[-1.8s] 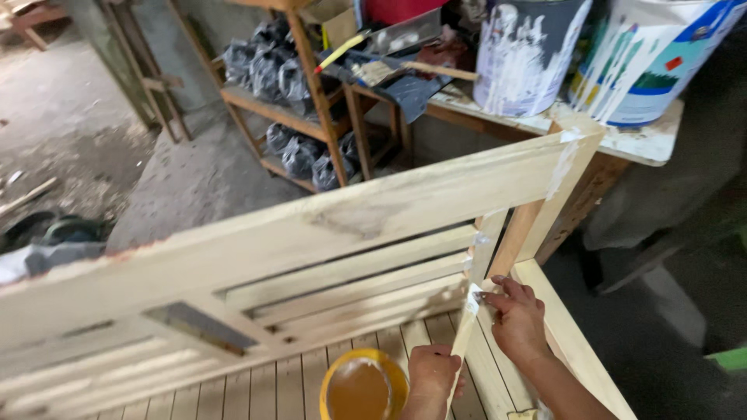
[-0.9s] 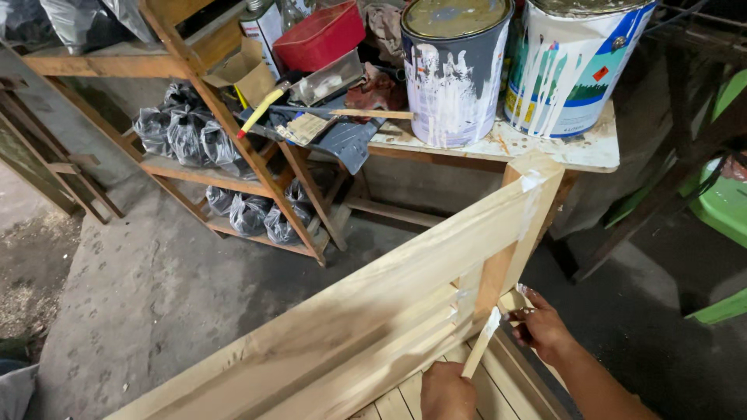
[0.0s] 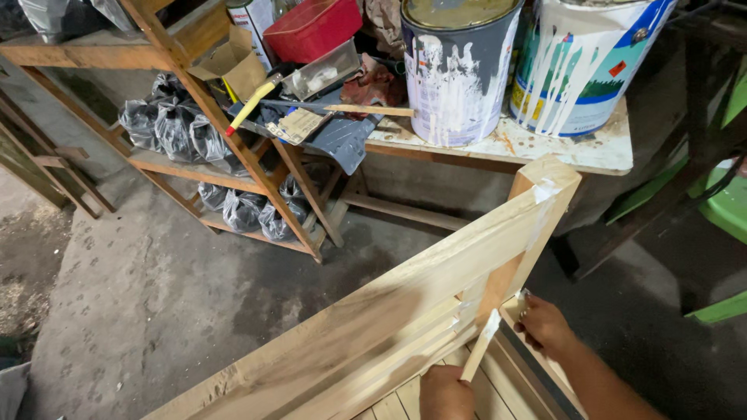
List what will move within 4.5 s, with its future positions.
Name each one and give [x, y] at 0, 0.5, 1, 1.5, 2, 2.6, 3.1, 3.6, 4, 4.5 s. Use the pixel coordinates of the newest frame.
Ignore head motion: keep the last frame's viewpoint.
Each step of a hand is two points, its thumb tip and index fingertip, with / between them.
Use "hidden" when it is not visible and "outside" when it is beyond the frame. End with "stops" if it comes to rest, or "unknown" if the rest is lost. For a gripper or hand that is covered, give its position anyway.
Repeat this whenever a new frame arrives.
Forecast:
right hand: [523, 314]/[520, 295] [508, 319]/[513, 304] [515, 323]/[517, 312] [519, 329]/[514, 313] [505, 359]/[498, 331] [503, 349]/[497, 323] [527, 328]/[525, 298] [518, 333]/[521, 296] [517, 342]/[516, 302] [521, 348]/[510, 306]

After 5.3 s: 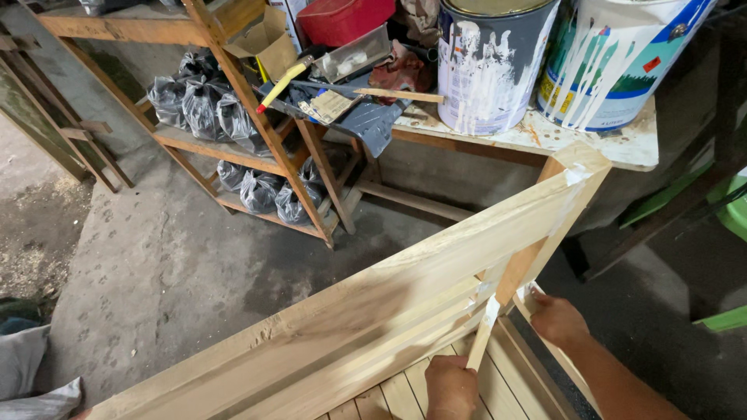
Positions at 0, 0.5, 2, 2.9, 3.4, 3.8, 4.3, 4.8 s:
flat wooden stick with white putty on its tip: [482, 335] [478, 340] [398, 389] outside outside outside outside outside
left hand: [470, 370]/[467, 368] [465, 375]/[467, 372] outside outside outside outside outside outside
right hand: [535, 320]/[531, 293] [533, 330]/[525, 303] [432, 381]/[412, 352] [281, 401]/[261, 365] [281, 388]/[268, 355] [284, 386]/[266, 357] [286, 395]/[260, 358] [279, 415]/[247, 375]

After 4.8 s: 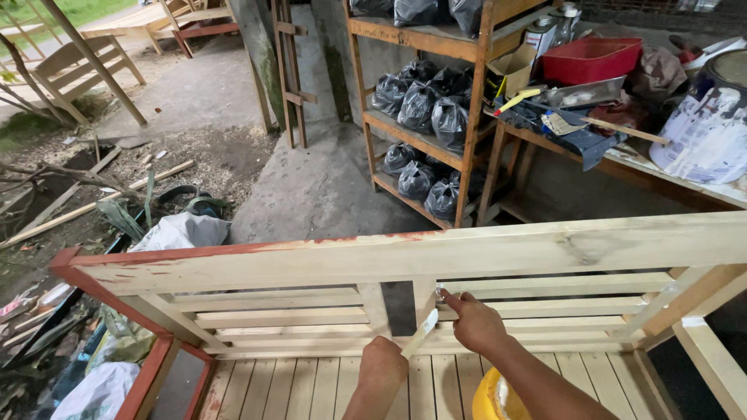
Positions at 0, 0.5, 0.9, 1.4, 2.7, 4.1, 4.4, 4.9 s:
flat wooden stick with white putty on its tip: [418, 337] [420, 346] [412, 355] [421, 354] [420, 352] [397, 369] [397, 376] [413, 377]
left hand: [400, 358]/[397, 358] [401, 364]/[397, 360] [388, 376]/[393, 371] [400, 380]/[408, 376] [399, 379]/[402, 373] [373, 393]/[379, 387] [373, 403]/[380, 393] [390, 404]/[396, 392]
right hand: [459, 323]/[442, 288] [459, 329]/[451, 302] [456, 328]/[448, 299] [456, 334]/[448, 300] [459, 339]/[449, 299] [456, 354]/[445, 314] [453, 363]/[444, 328] [455, 361]/[442, 341]

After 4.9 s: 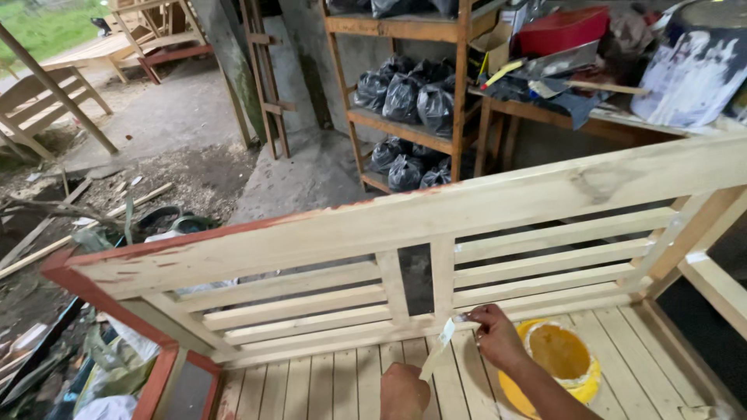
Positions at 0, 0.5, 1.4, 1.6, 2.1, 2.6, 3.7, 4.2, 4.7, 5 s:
flat wooden stick with white putty on its tip: [437, 351] [451, 328] [448, 299] [445, 293] [440, 278] [447, 275] [444, 269] [440, 266] [438, 270] [436, 272]
left hand: [417, 380]/[421, 369] [441, 355]/[440, 348] [433, 334]/[434, 320] [433, 325]/[432, 309] [427, 309]/[425, 300] [436, 300]/[436, 289] [432, 294]/[435, 280] stops
right hand: [476, 328]/[461, 310] [484, 328]/[467, 303] [487, 275]/[472, 256] [488, 264]/[476, 234] [485, 249]/[480, 225] [490, 231]/[480, 206] [485, 244]/[464, 222] [487, 243]/[459, 224] [483, 245]/[453, 227] [487, 246]/[458, 222]

